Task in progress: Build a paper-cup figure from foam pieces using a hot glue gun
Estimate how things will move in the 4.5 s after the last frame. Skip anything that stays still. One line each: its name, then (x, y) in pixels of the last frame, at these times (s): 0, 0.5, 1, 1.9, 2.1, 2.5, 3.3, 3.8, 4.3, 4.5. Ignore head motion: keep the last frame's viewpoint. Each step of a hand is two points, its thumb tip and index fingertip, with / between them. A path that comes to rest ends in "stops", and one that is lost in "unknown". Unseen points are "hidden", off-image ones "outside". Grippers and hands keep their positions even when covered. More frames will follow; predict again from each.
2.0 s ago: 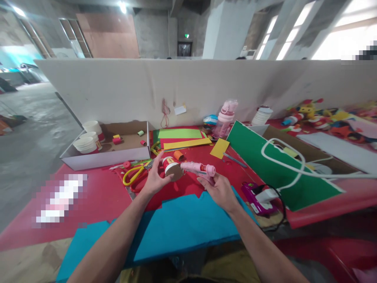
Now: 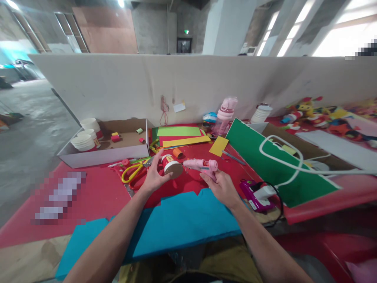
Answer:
red and white paper cup with cardboard disc: (172, 167) (172, 166) (172, 166) (172, 166) (172, 166) (172, 166) (172, 166) (171, 166) (166, 164) (164, 163)
left hand: (173, 173)/(163, 150) (173, 173)/(163, 150) (174, 173)/(163, 149) (173, 173)/(164, 150) (174, 173)/(164, 150) (174, 173)/(164, 150) (173, 172)/(163, 150) (171, 170)/(162, 149) (165, 166)/(164, 152) (164, 165)/(165, 153)
right hand: (201, 173)/(202, 174) (202, 173)/(203, 175) (201, 174)/(201, 175) (202, 175)/(205, 179) (203, 175)/(205, 180) (203, 175)/(206, 181) (205, 174)/(207, 182) (205, 174)/(205, 182) (201, 175)/(201, 183) (200, 174)/(199, 181)

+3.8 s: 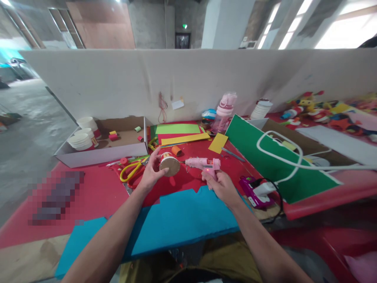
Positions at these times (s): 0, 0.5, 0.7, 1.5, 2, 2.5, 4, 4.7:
red and white paper cup with cardboard disc: (169, 164) (164, 162) stops
pink hot glue gun: (204, 165) (200, 165) (200, 164) (197, 164) (195, 168) (195, 167) (194, 169) (186, 175)
left hand: (169, 168)/(160, 147) (163, 164)/(162, 150) (162, 163)/(164, 151) stops
right hand: (203, 171)/(204, 180) (200, 173)/(199, 181) (199, 172)/(197, 179) (196, 172)/(195, 180) (194, 176)/(194, 182) (193, 175)/(193, 181) (191, 177)/(191, 180) (186, 182)/(184, 180)

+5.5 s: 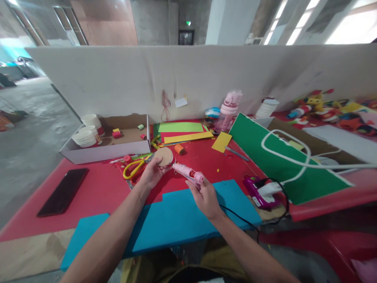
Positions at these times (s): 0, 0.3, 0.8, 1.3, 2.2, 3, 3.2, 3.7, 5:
pink hot glue gun: (190, 174) (189, 173) (190, 173) (190, 173) (191, 171) (183, 144) (181, 149) (183, 150) (186, 153)
left hand: (162, 159)/(164, 152) (162, 159)/(164, 153) (162, 159)/(163, 153) (162, 159)/(164, 154) (162, 159)/(165, 153) (163, 159)/(163, 152) (165, 161)/(161, 150) (159, 158)/(154, 149) (163, 160)/(159, 149)
right hand: (187, 181)/(188, 178) (188, 181)/(189, 179) (188, 180)/(190, 179) (188, 181)/(190, 178) (189, 178)/(191, 176) (181, 148)/(182, 147) (179, 153)/(181, 151) (181, 155)/(183, 156) (179, 154)/(182, 144)

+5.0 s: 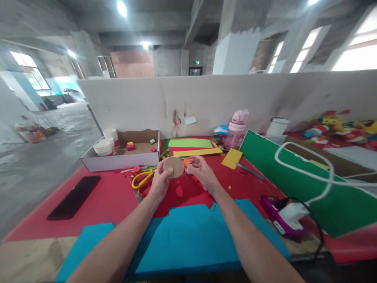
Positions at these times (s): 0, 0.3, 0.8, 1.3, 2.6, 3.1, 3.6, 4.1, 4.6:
red and white paper cup with cardboard disc: (173, 167) (178, 169) (184, 174) (177, 174) (159, 165) (159, 167) (162, 169) stops
pink hot glue gun: (195, 164) (205, 171) (205, 171) (205, 171) (209, 160) (182, 142) (183, 152) stops
left hand: (173, 169)/(169, 159) (176, 172)/(172, 158) (180, 175)/(182, 163) (175, 175)/(175, 158) (147, 163)/(163, 156) (148, 164)/(163, 156) (151, 164)/(162, 160) stops
right hand: (188, 165)/(191, 157) (178, 177)/(182, 159) (188, 173)/(181, 164) (195, 163)/(190, 155) (206, 159)/(207, 164) (179, 154)/(179, 154) (183, 159)/(181, 166) (181, 161)/(182, 167) (182, 161)/(183, 169)

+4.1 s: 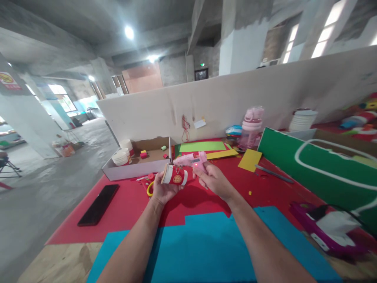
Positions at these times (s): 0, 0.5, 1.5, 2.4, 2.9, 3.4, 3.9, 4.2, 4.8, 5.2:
pink hot glue gun: (193, 160) (193, 160) (193, 162) (190, 162) (189, 162) (189, 162) (189, 163) (188, 163) stops
right hand: (193, 167)/(194, 174) (194, 167)/(195, 175) (193, 169)/(196, 175) (191, 170)/(192, 173) (190, 171)/(191, 173) (190, 170)/(190, 173) (190, 171)/(189, 173) (190, 172)/(188, 172) stops

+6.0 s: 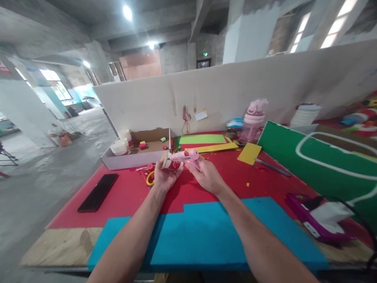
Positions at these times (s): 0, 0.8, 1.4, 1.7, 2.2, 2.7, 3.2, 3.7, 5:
red and white paper cup with cardboard disc: (173, 163) (173, 162) (173, 163) (173, 163) (174, 163) (177, 166) (179, 165) (177, 164) (182, 164)
pink hot glue gun: (186, 156) (187, 155) (186, 156) (186, 156) (186, 157) (187, 156) (189, 154) (190, 154) (236, 143)
left hand: (165, 160)/(170, 157) (165, 160)/(171, 158) (165, 160)/(171, 158) (166, 160)/(171, 158) (167, 160)/(171, 159) (173, 162)/(178, 162) (173, 161)/(179, 160) (170, 161)/(177, 159) (179, 164)/(176, 156)
right hand: (188, 164)/(186, 157) (189, 163)/(188, 158) (189, 163)/(188, 157) (188, 164)/(186, 154) (188, 164)/(186, 155) (189, 163)/(188, 155) (190, 161)/(190, 158) (190, 161)/(190, 161) (231, 146)/(236, 155)

